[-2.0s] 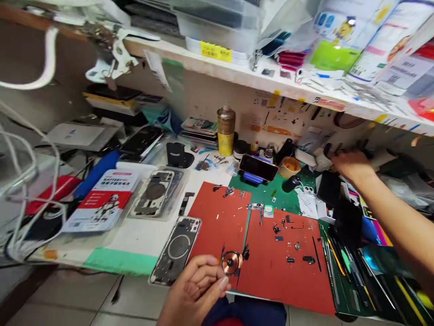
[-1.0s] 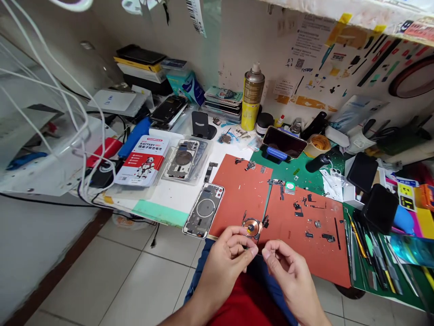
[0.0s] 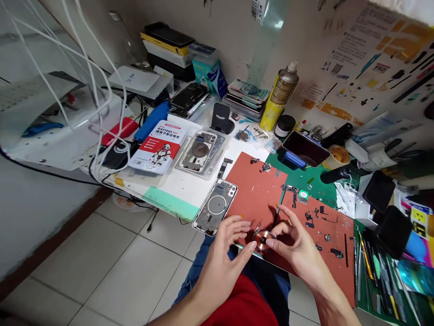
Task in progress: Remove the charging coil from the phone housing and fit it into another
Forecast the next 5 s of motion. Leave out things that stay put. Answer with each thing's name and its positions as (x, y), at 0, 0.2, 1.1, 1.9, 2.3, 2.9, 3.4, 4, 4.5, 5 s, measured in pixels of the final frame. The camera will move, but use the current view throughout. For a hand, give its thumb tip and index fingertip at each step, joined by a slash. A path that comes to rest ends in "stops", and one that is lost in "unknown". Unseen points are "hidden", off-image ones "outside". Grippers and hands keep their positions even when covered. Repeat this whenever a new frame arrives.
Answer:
copper wireless charging coil with black backing: (263, 240) (264, 251) (270, 255) (272, 254) (268, 240) (278, 237) (283, 239) (285, 241) (281, 238) (283, 241)
left hand: (252, 239)/(242, 221) (267, 237)/(252, 216) (281, 242)/(260, 215) (282, 244)/(263, 217) (276, 228)/(257, 208) (283, 228)/(253, 208) (286, 231)/(254, 208) (288, 234)/(257, 210) (287, 230)/(254, 207) (292, 232)/(255, 200)
right hand: (268, 235)/(275, 205) (272, 245)/(278, 210) (287, 255)/(290, 219) (288, 253)/(293, 218) (311, 256)/(310, 243) (286, 246)/(279, 241) (293, 245)/(292, 239) (296, 244)/(295, 239) (298, 243)/(298, 240) (305, 239)/(310, 222)

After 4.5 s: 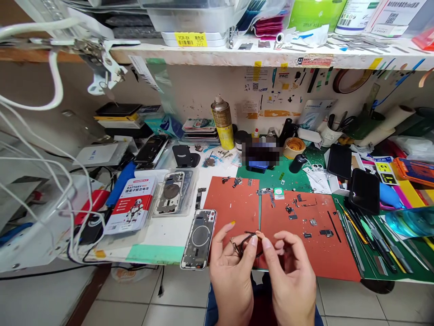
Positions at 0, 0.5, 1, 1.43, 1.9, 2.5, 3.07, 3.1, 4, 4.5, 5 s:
copper wireless charging coil with black backing: (254, 244) (256, 247) (263, 255) (271, 292) (263, 264) (261, 244) (266, 240) (266, 239) (270, 255) (271, 258) (270, 250)
left hand: (253, 235)/(228, 225) (257, 235)/(229, 217) (263, 250)/(241, 217) (280, 290)/(265, 239) (268, 255)/(254, 227) (260, 235)/(242, 220) (233, 229)/(240, 220) (231, 227)/(241, 219) (273, 244)/(272, 254) (277, 246)/(275, 252) (273, 242)/(273, 246)
right hand: (266, 242)/(271, 238) (267, 236)/(278, 217) (276, 237)/(277, 224) (268, 231)/(268, 239) (303, 228)/(296, 222) (281, 250)/(290, 224) (277, 243)/(291, 218) (277, 243)/(290, 216) (282, 247)/(290, 214) (282, 246)/(289, 213) (279, 254)/(274, 255)

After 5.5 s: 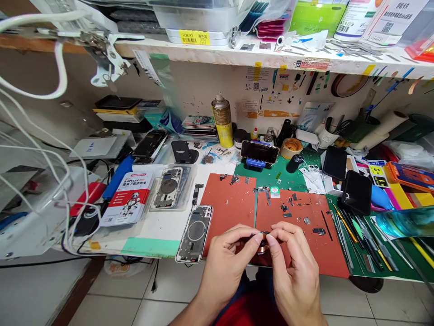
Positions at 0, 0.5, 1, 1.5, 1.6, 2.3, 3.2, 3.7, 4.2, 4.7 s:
copper wireless charging coil with black backing: (262, 244) (263, 245) (262, 243) (263, 244) (265, 244) (270, 243) (260, 239) (253, 246) (254, 245) (257, 243)
left hand: (265, 236)/(267, 243) (265, 236)/(266, 244) (265, 235)/(266, 239) (266, 236)/(265, 242) (266, 236)/(265, 244) (268, 238)/(268, 245) (259, 245)/(254, 250) (249, 246)/(248, 257) (248, 247)/(247, 256) (227, 245)/(249, 255)
right hand: (274, 240)/(268, 240) (274, 240)/(268, 239) (275, 238)/(275, 232) (271, 234)/(280, 220) (273, 233)/(281, 217) (276, 230)/(287, 211) (266, 243)/(276, 217) (262, 251)/(268, 225) (261, 249)/(269, 226) (260, 252)/(274, 232)

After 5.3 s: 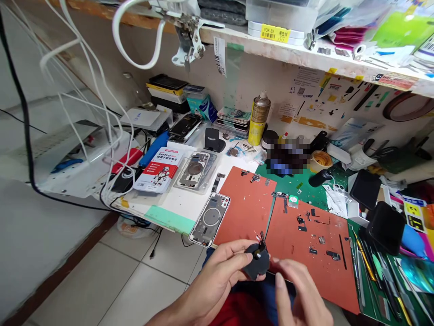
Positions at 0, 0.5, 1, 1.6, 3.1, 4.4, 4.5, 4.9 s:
copper wireless charging coil with black backing: (257, 261) (257, 268) (262, 258) (265, 272) (278, 264) (282, 245) (283, 246) (279, 248)
left hand: (257, 254)/(263, 251) (260, 257)/(269, 258) (254, 239)/(269, 245) (258, 248)/(260, 248) (266, 259)/(284, 256) (279, 245)/(283, 247) (279, 246)/(283, 248) (272, 248)/(278, 249)
right hand: (278, 275)/(276, 263) (274, 247)/(274, 233) (279, 256)/(276, 244) (276, 269)/(276, 252) (288, 263)/(283, 257) (341, 246)/(333, 246) (351, 235)/(343, 233) (333, 224)/(338, 225)

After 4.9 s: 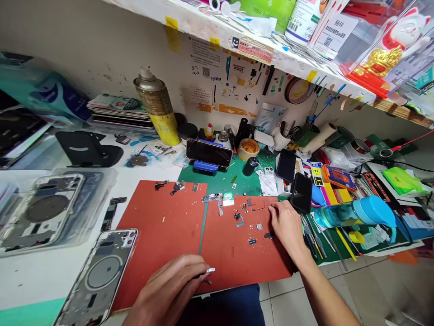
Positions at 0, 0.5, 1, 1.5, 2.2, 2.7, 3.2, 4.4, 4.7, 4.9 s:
copper wireless charging coil with black backing: (207, 273) (206, 275) (206, 277) (207, 274) (219, 273) (222, 274) (221, 275) (223, 275) stops
left hand: (197, 280)/(207, 275) (196, 278)/(209, 275) (195, 280)/(210, 275) (195, 276)/(212, 272) (212, 274)/(222, 276) (215, 275)/(223, 277) (216, 276)/(223, 278) stops
right hand: (269, 208)/(273, 207) (267, 209)/(272, 206) (268, 208)/(272, 205) (267, 209)/(271, 207) (237, 271)/(225, 271) (241, 272)/(226, 269) (243, 272)/(229, 268) (240, 274)/(227, 271) (240, 275)/(226, 274) (245, 275)/(228, 272)

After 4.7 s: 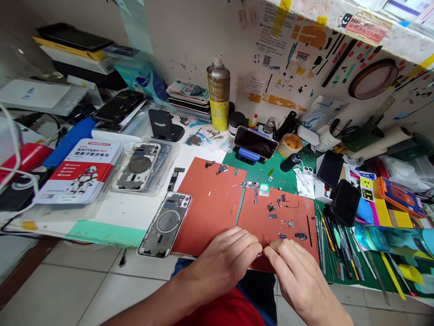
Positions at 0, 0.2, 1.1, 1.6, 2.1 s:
copper wireless charging coil with black backing: (260, 254) (259, 256) (261, 261) (260, 264) (260, 266)
left hand: (252, 251)/(258, 260) (253, 253)/(260, 259) (252, 261)/(261, 267) (253, 263)/(263, 269) (255, 264)/(262, 270)
right hand: (278, 259)/(263, 253) (280, 261)/(263, 253) (279, 264)/(265, 260) (276, 263)/(264, 264) (276, 269)/(264, 269)

